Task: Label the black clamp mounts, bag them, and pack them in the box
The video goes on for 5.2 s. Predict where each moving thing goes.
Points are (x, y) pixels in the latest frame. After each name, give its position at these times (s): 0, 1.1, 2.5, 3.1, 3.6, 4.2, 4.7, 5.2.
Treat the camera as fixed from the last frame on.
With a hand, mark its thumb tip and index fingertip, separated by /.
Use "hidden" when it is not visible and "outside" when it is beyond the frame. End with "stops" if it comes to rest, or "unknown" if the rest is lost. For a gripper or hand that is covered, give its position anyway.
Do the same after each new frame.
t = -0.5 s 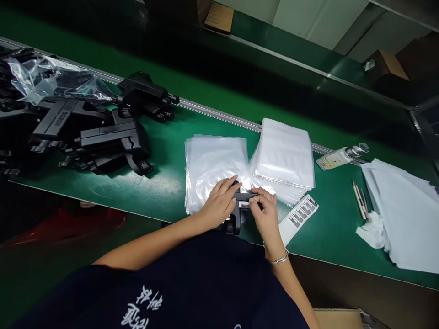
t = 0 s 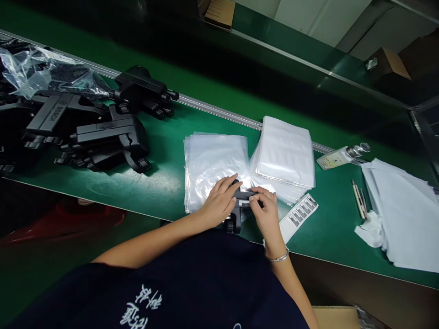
black clamp mount: (239, 203) (240, 201) (270, 198) (295, 207) (286, 218) (273, 235) (285, 229) (260, 219)
small barcode label: (243, 203) (243, 203) (271, 194) hidden hidden (279, 222) (280, 221) (254, 211)
clear plastic bag: (216, 172) (216, 172) (216, 172) (219, 180) (220, 180) (216, 178) (219, 177) (215, 179)
left hand: (234, 197)/(243, 184) (236, 206)/(244, 196) (228, 199)/(234, 191) (225, 236)/(236, 229) (221, 219)/(227, 220) (229, 203)/(225, 204) (230, 200)/(231, 204) (234, 202)/(238, 199)
right hand: (251, 198)/(251, 205) (249, 198)/(248, 205) (277, 212)/(286, 193) (304, 215)/(291, 200) unknown

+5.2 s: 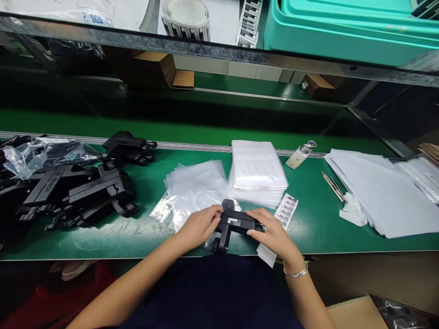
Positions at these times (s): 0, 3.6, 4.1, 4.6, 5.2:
black clamp mount: hidden hidden (31, 193) (175, 196) (217, 225)
left hand: (215, 218)/(219, 214) (247, 233)/(250, 223) (42, 175)/(22, 171) (191, 207)/(193, 189) (203, 213)/(207, 204)

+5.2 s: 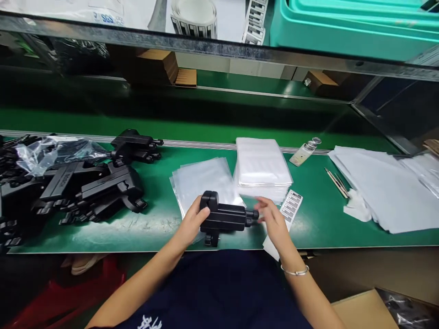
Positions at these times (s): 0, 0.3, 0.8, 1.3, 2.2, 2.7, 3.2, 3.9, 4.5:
black clamp mount: (225, 218) (228, 219) (232, 213) (238, 209) (223, 210) (230, 206) (232, 201) (228, 198) (224, 198)
left hand: (212, 206)/(214, 198) (219, 229)/(217, 207) (218, 200)/(222, 196) (220, 222)/(226, 205) (212, 208)/(209, 193) (213, 197)/(215, 189) (215, 195)/(216, 186) (210, 190)/(214, 184) (200, 181)/(208, 184)
right hand: (256, 210)/(247, 205) (255, 204)/(248, 214) (259, 211)/(252, 203) (261, 210)/(258, 200) (259, 205)/(249, 206) (252, 202)/(250, 206) (254, 199)/(251, 205) (252, 199)/(249, 199) (246, 200)/(244, 198)

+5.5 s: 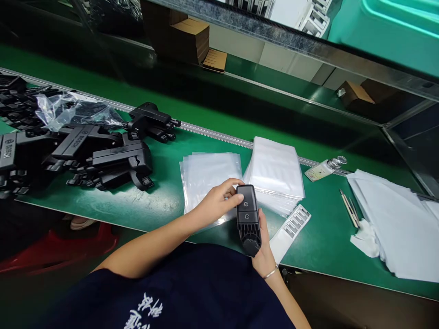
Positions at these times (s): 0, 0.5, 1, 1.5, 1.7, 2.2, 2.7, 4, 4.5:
black clamp mount: (248, 217) (253, 212) (240, 208) (223, 208) (214, 195) (218, 196) (218, 196) (226, 207) (226, 207)
strip of barcode labels: (288, 233) (288, 233) (288, 233) (288, 233) (288, 233) (286, 238) (298, 240) (285, 232) (285, 232)
small barcode label: hidden hidden hidden hidden hidden (288, 233) (306, 233) (229, 207) (228, 207)
left hand: (244, 199)/(246, 184) (229, 229)/(237, 192) (219, 191)/(229, 200) (221, 187)/(226, 187) (214, 182)/(212, 175) (276, 225)/(281, 218) (308, 235)/(302, 230) (218, 202)/(227, 192) (219, 202)/(227, 192)

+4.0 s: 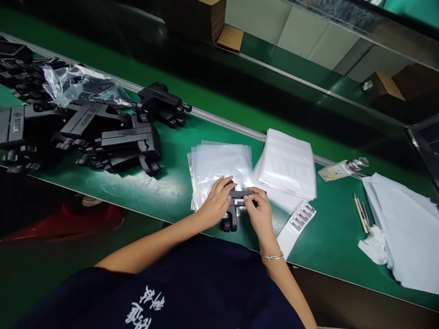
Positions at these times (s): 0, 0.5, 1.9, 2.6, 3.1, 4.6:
left hand: (228, 196)/(237, 186) (228, 195)/(237, 186) (232, 211)/(237, 208) (230, 212)/(234, 205) (228, 205)/(237, 211) (215, 177)/(220, 173)
right hand: (246, 198)/(245, 204) (245, 197)/(244, 204) (252, 208)/(252, 191) (252, 210)/(253, 191) (360, 207)/(356, 205) (251, 212)/(253, 193)

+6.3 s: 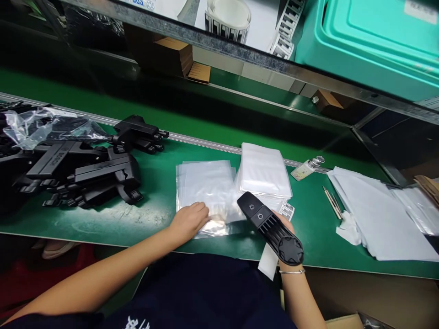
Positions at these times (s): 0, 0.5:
clear plastic bag: (209, 196) (212, 205)
left hand: (208, 215)/(203, 219) (213, 219)/(211, 226)

